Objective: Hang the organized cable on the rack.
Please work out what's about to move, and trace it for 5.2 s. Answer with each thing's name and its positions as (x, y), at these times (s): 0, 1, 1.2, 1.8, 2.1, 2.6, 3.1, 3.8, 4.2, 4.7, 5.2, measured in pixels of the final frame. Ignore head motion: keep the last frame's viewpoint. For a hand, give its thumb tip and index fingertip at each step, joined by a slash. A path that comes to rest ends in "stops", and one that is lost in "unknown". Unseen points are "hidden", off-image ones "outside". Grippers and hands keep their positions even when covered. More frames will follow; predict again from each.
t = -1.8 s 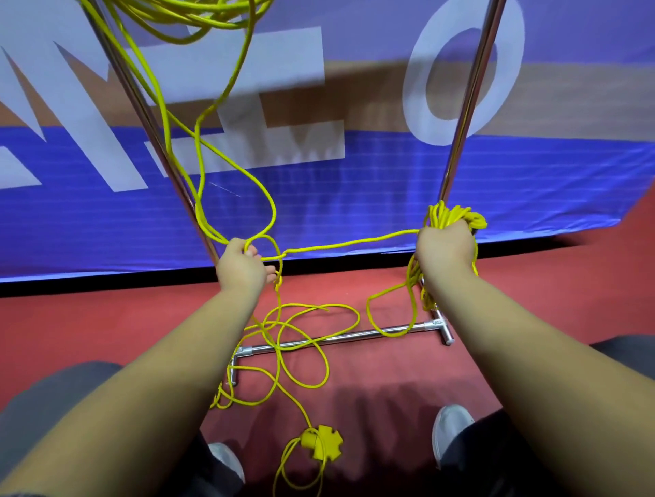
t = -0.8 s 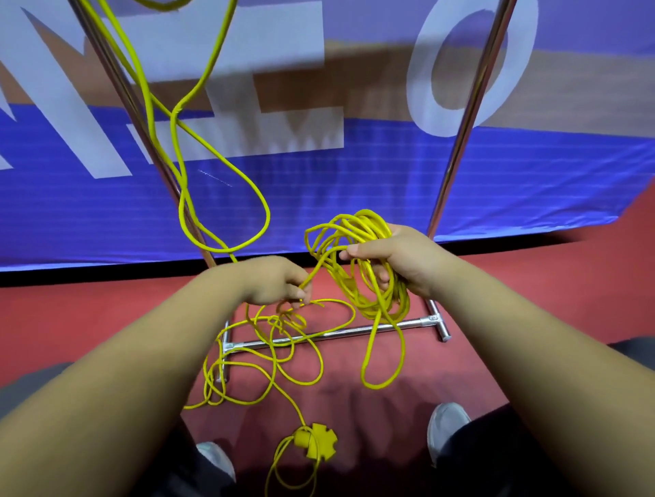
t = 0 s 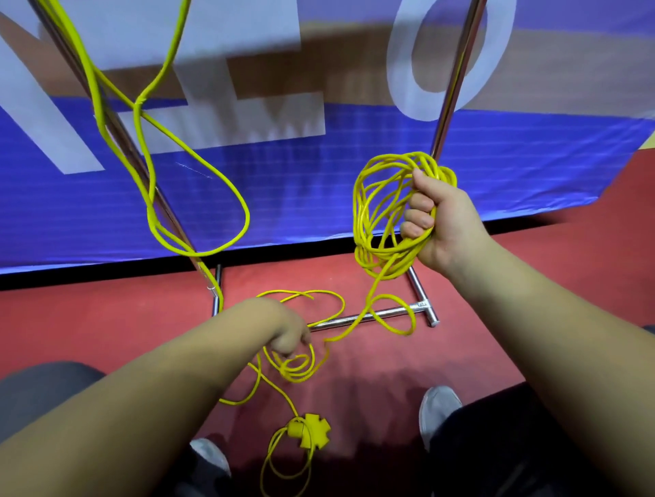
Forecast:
coiled yellow cable: (391, 213) (361, 223) (366, 221) (389, 267) (395, 284) (398, 289) (365, 274) (352, 265) (357, 248) (368, 255) (357, 263)
left hand: (286, 351)/(300, 341) (278, 350)/(299, 362) (274, 349)/(295, 361) (284, 236)/(297, 227) (296, 247)/(290, 250) (288, 272)/(287, 267) (311, 206)/(322, 217) (301, 246)/(311, 242) (323, 280)/(324, 265) (330, 233)/(327, 218) (328, 210)/(319, 210)
right hand: (413, 174)/(421, 188) (379, 176)/(391, 186) (383, 174)/(397, 184) (368, 243)/(387, 236) (369, 278)/(387, 267) (366, 273)/(383, 274) (332, 247)/(338, 258) (335, 219)/(331, 228) (344, 200)/(340, 207) (364, 175)/(356, 208) (323, 227)/(327, 241)

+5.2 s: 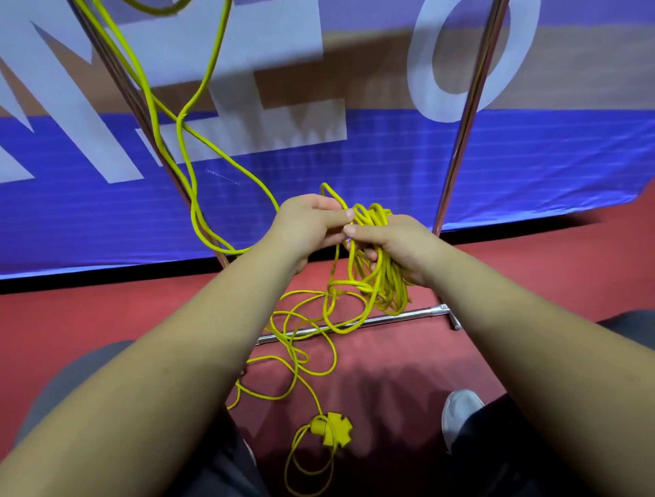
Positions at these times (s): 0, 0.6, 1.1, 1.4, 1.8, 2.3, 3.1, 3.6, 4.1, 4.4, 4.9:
coiled yellow cable: (379, 264) (397, 253) (380, 249) (366, 251) (386, 239) (417, 262) (384, 248) (383, 245) (381, 263) (390, 267) (391, 249)
left hand: (350, 213)/(342, 213) (320, 304)/(324, 295) (319, 293)/(313, 282) (348, 301)/(308, 278) (325, 332)/(322, 328) (266, 303)/(277, 298) (353, 296)/(357, 292) (378, 309)/(383, 289) (313, 264)/(313, 258) (306, 278)/(310, 274) (277, 337)/(286, 342)
right hand: (345, 229)/(349, 242) (385, 214)/(386, 220) (378, 199)/(378, 208) (360, 201)/(355, 213) (380, 194)/(377, 202) (400, 226)/(404, 224) (385, 208)/(381, 215) (388, 203)/(385, 210) (382, 209)/(384, 214) (383, 215)/(383, 219) (386, 199)/(376, 205)

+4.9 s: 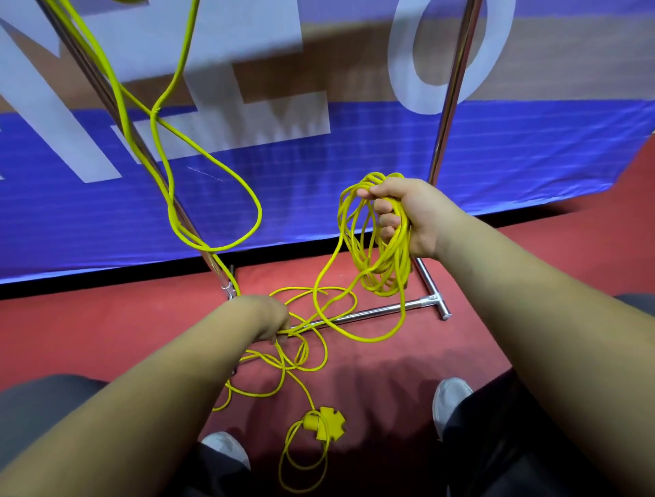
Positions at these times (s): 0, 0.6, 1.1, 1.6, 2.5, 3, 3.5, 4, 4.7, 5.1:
coiled yellow cable: (377, 241) (385, 278) (403, 278) (389, 296) (413, 283) (362, 277) (388, 256) (395, 231) (368, 225) (351, 246)
left hand: (266, 334)/(275, 339) (286, 275)/(281, 274) (290, 329)/(293, 323) (309, 376)/(320, 331) (338, 300)/(325, 302) (306, 257)/(296, 266) (290, 254)/(290, 256) (220, 283)/(218, 267) (267, 303)/(269, 283) (319, 267)/(318, 268)
right hand: (370, 191)/(360, 197) (344, 250)/(346, 259) (369, 241)/(369, 243) (360, 245)/(361, 256) (358, 257)/(377, 261) (331, 241)/(340, 245) (386, 202)/(389, 206) (420, 176)/(428, 186) (367, 191)/(364, 201) (347, 221)/(347, 231)

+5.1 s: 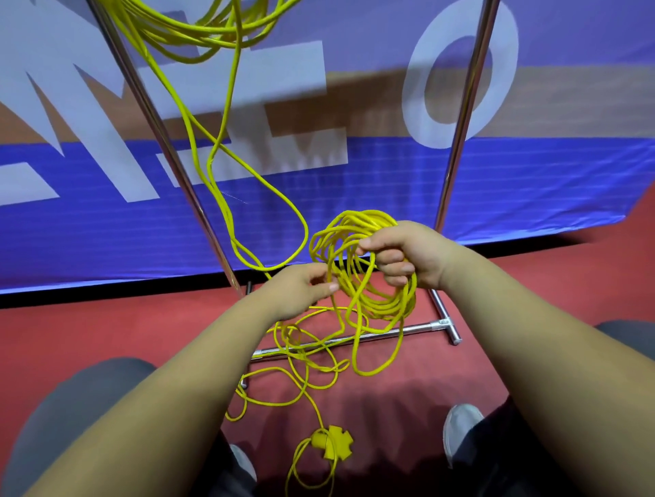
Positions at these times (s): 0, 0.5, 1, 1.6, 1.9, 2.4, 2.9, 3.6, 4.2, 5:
coiled yellow cable: (364, 266) (410, 302) (419, 306) (370, 285) (383, 272) (386, 263) (392, 267) (378, 286) (395, 271) (390, 293)
left hand: (334, 285)/(333, 286) (295, 257)/(295, 260) (324, 270)/(333, 277) (322, 245)/(313, 239) (359, 298)/(357, 299) (359, 330)/(361, 294) (341, 314)/(345, 279) (320, 264)/(317, 256) (345, 311)/(356, 302) (354, 336)/(331, 289)
right hand: (361, 244)/(360, 253) (374, 284)/(373, 291) (377, 285)/(384, 287) (343, 244)/(350, 257) (361, 230)/(364, 236) (377, 210)/(378, 226) (371, 218)/(374, 232) (355, 245)/(366, 255) (374, 222)/(383, 235) (360, 244)/(370, 251)

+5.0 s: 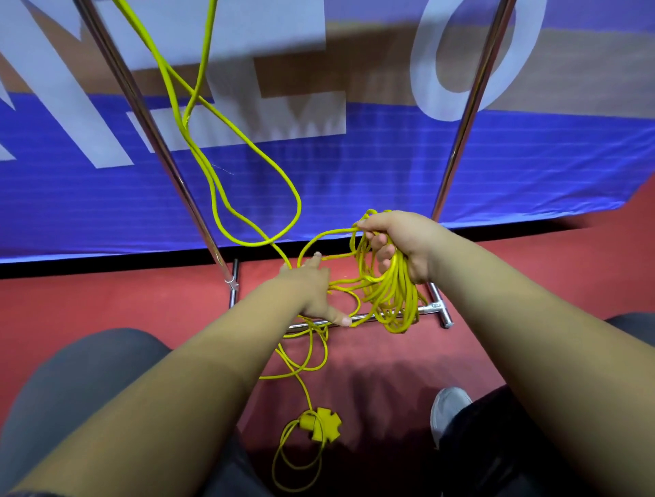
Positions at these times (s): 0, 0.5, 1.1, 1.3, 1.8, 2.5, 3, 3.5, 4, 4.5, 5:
coiled yellow cable: (389, 279) (395, 259) (403, 255) (401, 255) (403, 262) (417, 259) (443, 270) (423, 288) (402, 284) (397, 271) (378, 284)
left hand: (348, 323)/(324, 272) (347, 315)/(344, 293) (385, 330)/(358, 287) (368, 311)/(348, 292) (355, 309)/(351, 297) (325, 345)/(323, 341) (310, 341)/(315, 318) (281, 229)/(290, 233) (189, 160)/(214, 165) (302, 355)/(299, 350) (290, 345)/(288, 334)
right hand: (359, 225)/(370, 233) (382, 206)/(388, 208) (395, 197)/(401, 203) (389, 200)/(398, 206) (381, 207)/(390, 211) (415, 202)/(425, 213) (413, 229)/(422, 233) (380, 255)/(392, 258) (378, 247)/(388, 257) (374, 228)/(384, 239) (345, 248)/(355, 256)

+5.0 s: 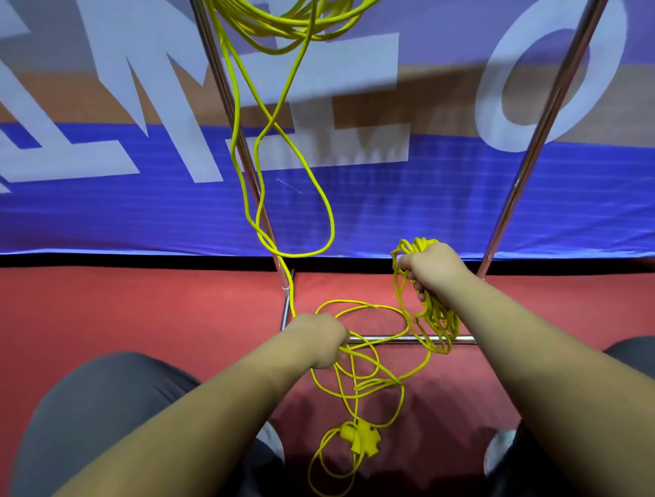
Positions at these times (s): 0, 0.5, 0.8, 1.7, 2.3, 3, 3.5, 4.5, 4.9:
coiled yellow cable: (430, 302) (423, 302) (440, 330) (461, 391) (524, 275) (373, 275) (436, 291) (417, 249) (497, 283)
left hand: (342, 349)/(340, 339) (276, 315)/(276, 303) (344, 355)/(340, 335) (419, 354)/(406, 344) (341, 202)/(327, 209) (341, 206)/(331, 216) (217, 162)/(220, 164) (369, 290)/(365, 289) (353, 218)/(362, 225)
right hand: (400, 266)/(410, 274) (398, 272)/(408, 278) (413, 298)/(421, 307) (449, 354)/(451, 363) (475, 271)/(475, 269) (350, 241)/(357, 248) (425, 248)/(419, 250) (424, 220)/(436, 220) (463, 233)/(470, 238)

